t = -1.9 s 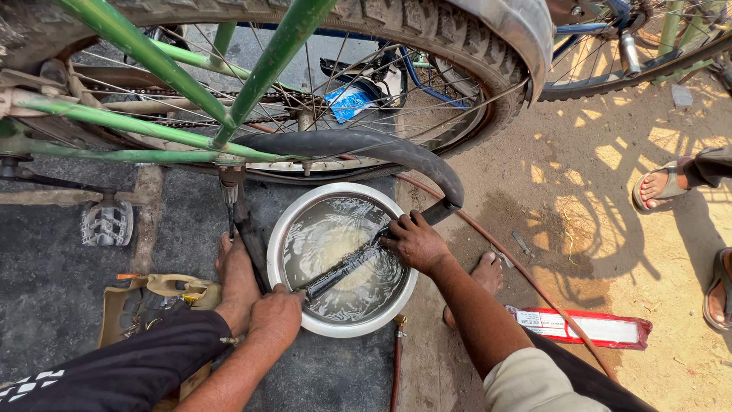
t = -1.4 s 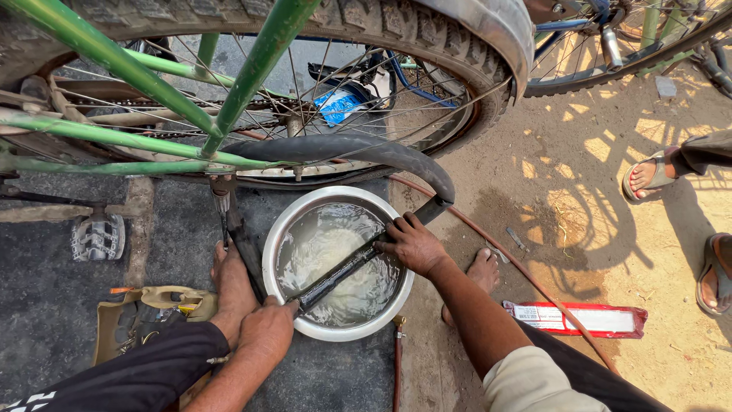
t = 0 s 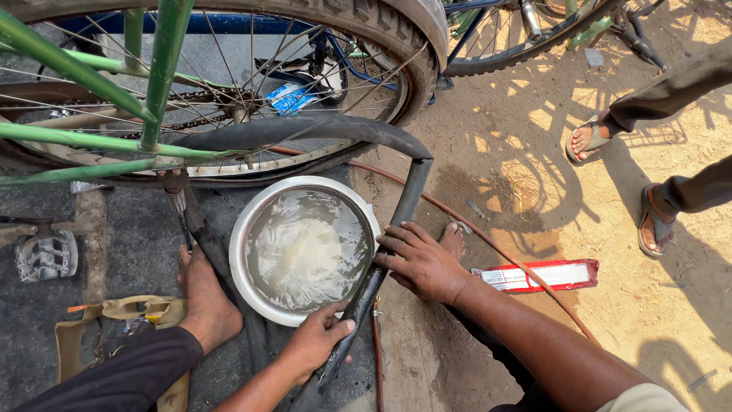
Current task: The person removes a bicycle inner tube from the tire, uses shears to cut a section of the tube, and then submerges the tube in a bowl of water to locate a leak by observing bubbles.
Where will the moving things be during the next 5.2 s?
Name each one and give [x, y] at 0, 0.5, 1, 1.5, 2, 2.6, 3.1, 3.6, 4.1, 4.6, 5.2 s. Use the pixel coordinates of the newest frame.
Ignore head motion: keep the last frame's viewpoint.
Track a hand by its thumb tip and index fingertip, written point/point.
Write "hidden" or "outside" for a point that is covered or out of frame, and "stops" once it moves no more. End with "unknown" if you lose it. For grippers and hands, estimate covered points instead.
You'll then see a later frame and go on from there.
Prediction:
black rubber bicycle inner tube: [372, 286] [404, 331] [482, 361] [357, 252] [350, 237] [362, 230] [372, 228] [373, 231] [373, 230] [399, 230] [436, 228]
left hand: [353, 324]/[354, 308] [367, 351]/[371, 359] [297, 389]/[311, 345] [172, 323]/[206, 292] [211, 301]/[218, 286] [234, 308]/[238, 286] [266, 294]/[262, 281] [266, 305]/[262, 300] [265, 306]/[260, 301] [268, 296]/[278, 272] [258, 292]/[273, 257]
right hand: [394, 273]/[375, 254] [435, 309]/[422, 302] [581, 332]/[554, 309] [435, 230]/[429, 223] [389, 229]/[387, 225] [400, 221]/[398, 216] [420, 214]/[418, 208] [427, 224]/[420, 218] [427, 224]/[419, 219] [474, 216]/[467, 207] [533, 174]/[530, 171]

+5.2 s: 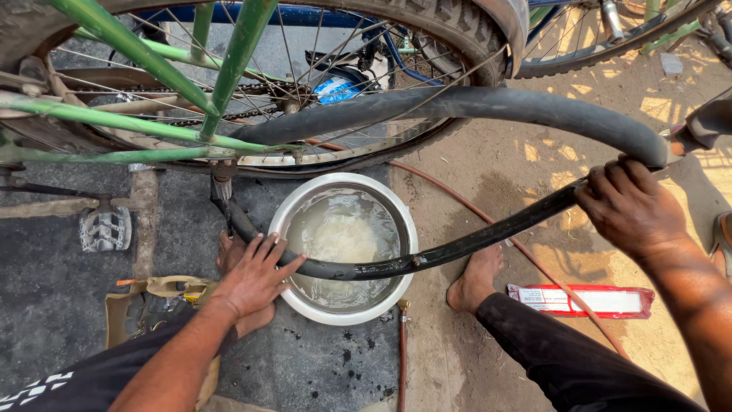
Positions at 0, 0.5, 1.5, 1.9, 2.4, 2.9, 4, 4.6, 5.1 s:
black rubber bicycle inner tube: [480, 239] [478, 217] [466, 226] [465, 224] [496, 218] [486, 222] [479, 225] stops
left hand: [290, 283]/[308, 251] [280, 261]/[298, 248] [295, 261]/[293, 259] [292, 262]/[289, 261] [305, 260]/[319, 253] [306, 263]/[309, 260] stops
right hand: [598, 192]/[594, 188] [601, 191]/[591, 184] [557, 211]/[546, 201] [565, 206]/[555, 196] [633, 188]/[625, 176] [625, 200]/[606, 188] [605, 209]/[594, 197] stops

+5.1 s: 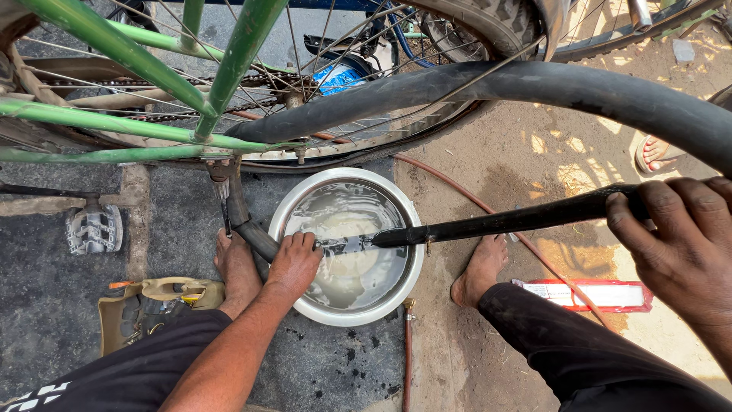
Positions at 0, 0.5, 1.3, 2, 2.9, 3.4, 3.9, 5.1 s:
black rubber bicycle inner tube: [492, 223] [521, 211] [527, 236] [537, 244] [538, 245] [539, 244] [540, 241] [571, 284]
left hand: [307, 261]/[308, 258] [325, 260]/[344, 248] [282, 243]/[304, 232] [292, 245]/[301, 239] [293, 245]/[302, 239] [295, 246]/[303, 240] [296, 247]/[304, 243] [299, 222]/[308, 218]
right hand: [632, 213]/[620, 201] [523, 206]/[521, 196] [503, 211]/[494, 229] [601, 200]/[622, 169] [663, 207]/[669, 191] [668, 213]/[659, 198] [505, 191]/[500, 196] [499, 210]/[506, 216]

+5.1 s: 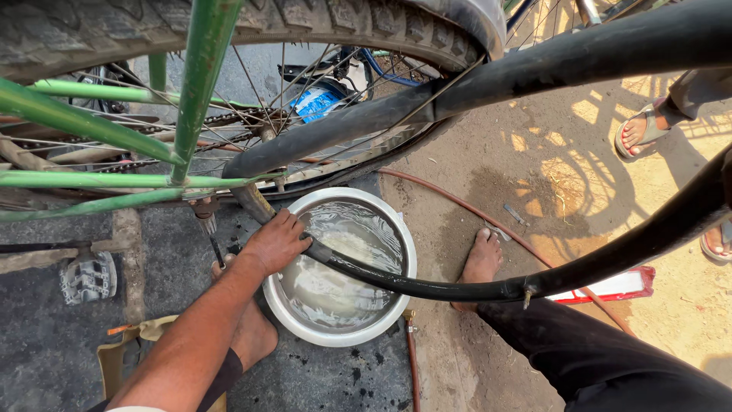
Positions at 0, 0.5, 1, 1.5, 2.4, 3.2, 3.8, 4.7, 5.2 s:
black rubber bicycle inner tube: [560, 279] [554, 285] [559, 285] [568, 279] [589, 296] [558, 308] [515, 278] [466, 298] [492, 302]
left hand: [291, 246]/[300, 241] [294, 246]/[290, 239] [294, 247]/[290, 238] [289, 249]/[290, 239] [279, 147]/[285, 142] [303, 202]/[282, 213] [236, 204]/[232, 207] [353, 90]/[326, 40] [476, 339]/[470, 266]
right hand: [481, 214]/[490, 218] [480, 212]/[489, 213] [531, 204]/[551, 182] [650, 205]/[642, 174] [691, 204]/[667, 187] [686, 224]/[662, 204] [609, 220]/[594, 206] [542, 275]/[521, 258] [545, 301]/[532, 285]

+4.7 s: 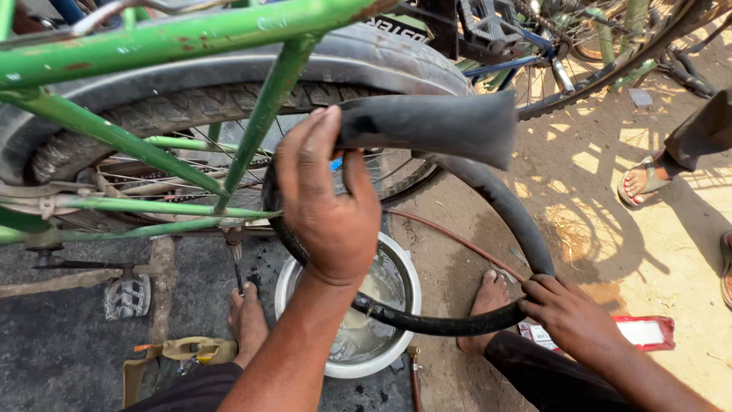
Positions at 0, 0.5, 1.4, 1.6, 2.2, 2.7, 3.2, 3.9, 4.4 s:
black rubber bicycle inner tube: [457, 326] [488, 337] [384, 293] [378, 296] [390, 269] [418, 277] [433, 296] [356, 300] [351, 301]
left hand: [357, 148]/[337, 118] [473, 373]/[464, 300] outside/[340, 363] outside/[327, 364] outside/[350, 371] [355, 396]/[365, 364] unknown
right hand: [541, 315]/[520, 298] [540, 339]/[527, 323] [363, 392]/[344, 380] [363, 390]/[344, 376] [420, 269]/[421, 245] [428, 197]/[428, 199] [455, 198]/[471, 208] [413, 255]/[425, 255] [410, 272]/[391, 272]

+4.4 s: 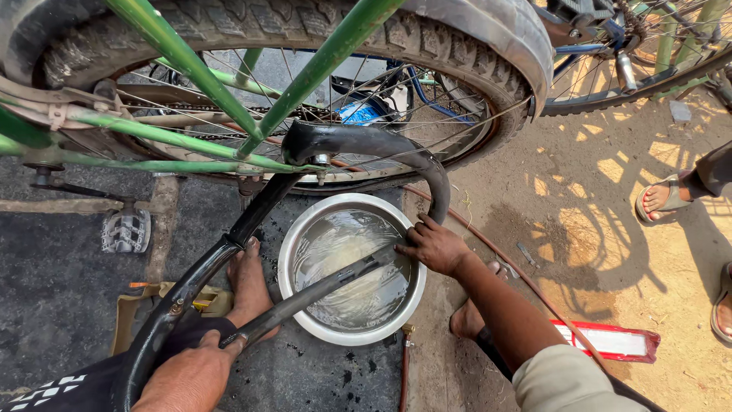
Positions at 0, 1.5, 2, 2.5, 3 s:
black rubber bicycle inner tube: [355, 270] [368, 266] [393, 254] stops
left hand: [208, 365]/[238, 339] [285, 312]/[282, 308] [303, 304]/[304, 299] [304, 302]/[303, 295] [299, 300]/[305, 292]
right hand: [417, 251]/[396, 247] [433, 246]/[426, 238] [465, 237]/[458, 227] [468, 238]/[457, 228] [474, 230]/[464, 217]

